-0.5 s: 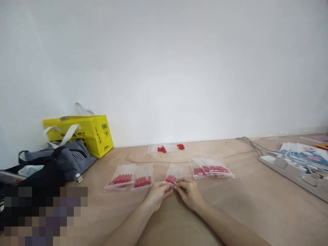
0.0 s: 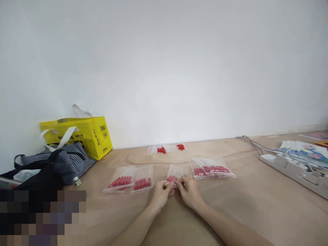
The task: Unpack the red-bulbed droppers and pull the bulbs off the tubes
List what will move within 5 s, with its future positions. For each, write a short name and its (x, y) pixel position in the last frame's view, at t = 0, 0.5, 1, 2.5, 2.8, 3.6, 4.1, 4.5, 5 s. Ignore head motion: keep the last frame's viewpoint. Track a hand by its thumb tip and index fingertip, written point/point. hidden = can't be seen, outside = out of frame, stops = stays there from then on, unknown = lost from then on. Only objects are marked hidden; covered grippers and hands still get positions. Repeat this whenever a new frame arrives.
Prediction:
clear zip bag: (175, 176) (175, 176) (174, 181) (171, 193) (169, 192) (169, 192) (170, 192) (167, 191) (165, 188)
bunch of red-bulbed droppers: hidden hidden hidden hidden hidden (179, 191) (183, 190) (191, 190) (191, 184)
left hand: (176, 181)/(174, 186) (174, 185)/(174, 190) (172, 191)/(168, 196) (166, 199)/(171, 194) (166, 198)/(170, 193) (165, 197)/(170, 192) (165, 199)/(169, 192) (161, 199)/(165, 193) (160, 195)/(161, 192)
right hand: (178, 182)/(178, 188) (176, 185)/(176, 189) (180, 180)/(177, 183) (180, 204)/(175, 193) (182, 198)/(178, 195) (182, 201)/(177, 194) (184, 198)/(179, 189) (193, 196)/(188, 192) (191, 188)/(190, 187)

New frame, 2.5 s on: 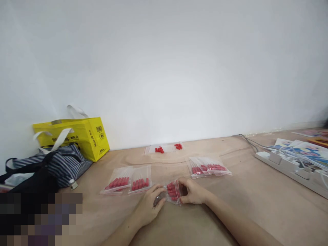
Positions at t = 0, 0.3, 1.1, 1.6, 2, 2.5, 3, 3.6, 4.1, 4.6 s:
clear zip bag: (169, 193) (167, 192) (167, 192) (168, 191) (165, 191) (163, 188) (167, 189) (167, 194) (167, 195) (167, 192)
bunch of red-bulbed droppers: hidden hidden (176, 190) (180, 189) (188, 189) (188, 183) (185, 176) (183, 178) stops
bunch of red-bulbed droppers: hidden hidden hidden hidden (164, 186) (164, 186) (164, 186) (170, 190) (175, 192) (194, 168)
left hand: (165, 199)/(169, 194) (164, 198)/(168, 193) (164, 197)/(168, 191) (163, 199)/(167, 192) (160, 199)/(163, 193) (158, 195)/(159, 192) (160, 196)/(163, 190) (161, 200)/(165, 190) stops
right hand: (178, 203)/(173, 192) (180, 197)/(176, 194) (180, 200)/(175, 193) (182, 197)/(177, 189) (191, 194)/(185, 191) (189, 187)/(188, 186) (184, 178)/(186, 178) (176, 193)/(170, 191) (181, 196)/(178, 195) (195, 170)/(194, 170)

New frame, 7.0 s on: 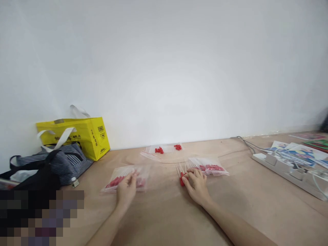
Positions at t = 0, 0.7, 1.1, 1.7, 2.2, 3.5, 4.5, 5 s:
clear zip bag: (140, 178) (140, 178) (140, 176) (161, 183) (162, 181) (163, 180) (165, 182) (163, 187)
left hand: (134, 174)/(136, 171) (131, 193)/(141, 180) (137, 183)/(141, 184) (167, 195)/(167, 194) (161, 192)/(162, 198) (166, 187)/(168, 194) (158, 181)/(160, 182) (159, 194)/(164, 188)
right hand: (185, 177)/(184, 180) (185, 181)/(184, 182) (185, 182)/(183, 183) (177, 192)/(174, 188) (172, 197)/(171, 191) (171, 187)/(169, 192) (174, 192)/(173, 196) (172, 195)/(169, 190)

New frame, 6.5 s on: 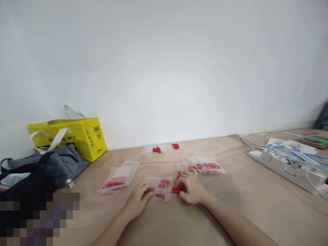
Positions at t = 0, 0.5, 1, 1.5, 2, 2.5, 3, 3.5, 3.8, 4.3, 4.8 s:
bunch of red-bulbed droppers: (174, 190) (179, 191) (187, 171) (182, 169) hidden hidden hidden (178, 171) stops
bunch of red-bulbed droppers: (162, 184) (162, 184) (162, 184) (162, 184) (162, 184) (158, 184) (161, 186) (171, 192) (173, 193) (189, 173) (182, 172)
left hand: (152, 193)/(155, 191) (148, 194)/(150, 193) (148, 193)/(149, 192) (152, 195)/(154, 184) (151, 189)/(155, 186) (150, 189)/(156, 181) (153, 188)/(157, 184) (149, 187)/(154, 183) (148, 188)/(153, 184) stops
right hand: (182, 194)/(179, 189) (181, 197)/(181, 193) (188, 172)/(189, 177) (181, 167)/(185, 171) (170, 183)/(171, 184) (164, 189)/(166, 186) (161, 190)/(163, 188) (173, 198)/(176, 191) (174, 198)/(175, 195) (189, 177)/(189, 177) (184, 169)/(187, 170)

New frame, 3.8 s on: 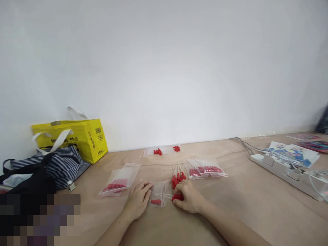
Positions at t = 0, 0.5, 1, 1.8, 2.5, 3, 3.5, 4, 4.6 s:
clear zip bag: (155, 193) (153, 193) (153, 193) (152, 196) (154, 189) (154, 189) (154, 189) (154, 189) (145, 190)
bunch of red-bulbed droppers: (175, 197) (191, 176) (184, 174) (185, 177) stops
red-bulbed dropper: hidden hidden hidden (155, 173) (152, 167) (155, 164) (167, 176) (167, 178) (164, 181)
red-bulbed dropper: (154, 202) (154, 202) (154, 202) (150, 204) (159, 187) (183, 166) hidden hidden hidden
left hand: (149, 190)/(154, 186) (148, 190)/(152, 187) (148, 191)/(152, 187) (150, 192)/(154, 187) (149, 168)/(150, 168) (151, 169)/(154, 166) (168, 179)/(168, 178) (170, 180)/(170, 185) (158, 200)/(156, 198)
right hand: (176, 202)/(176, 198) (191, 180)/(190, 180) (186, 171)/(188, 173) (158, 207)/(155, 206) (161, 191)/(160, 193) (189, 170)/(189, 170) (180, 178)/(180, 179) (182, 181)/(181, 180) (180, 184)/(178, 182)

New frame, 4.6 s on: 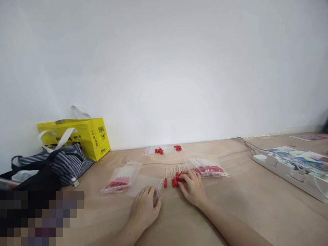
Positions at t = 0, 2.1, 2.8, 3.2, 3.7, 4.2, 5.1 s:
clear zip bag: (146, 188) (145, 171) stops
clear zip bag: (119, 179) hidden (157, 198) (153, 213) stops
right hand: (181, 183)/(179, 181) (178, 188)/(175, 189) (172, 202)/(170, 202) (171, 208)/(172, 209) (172, 214)/(169, 207) (169, 209)/(172, 213) (170, 210)/(171, 212)

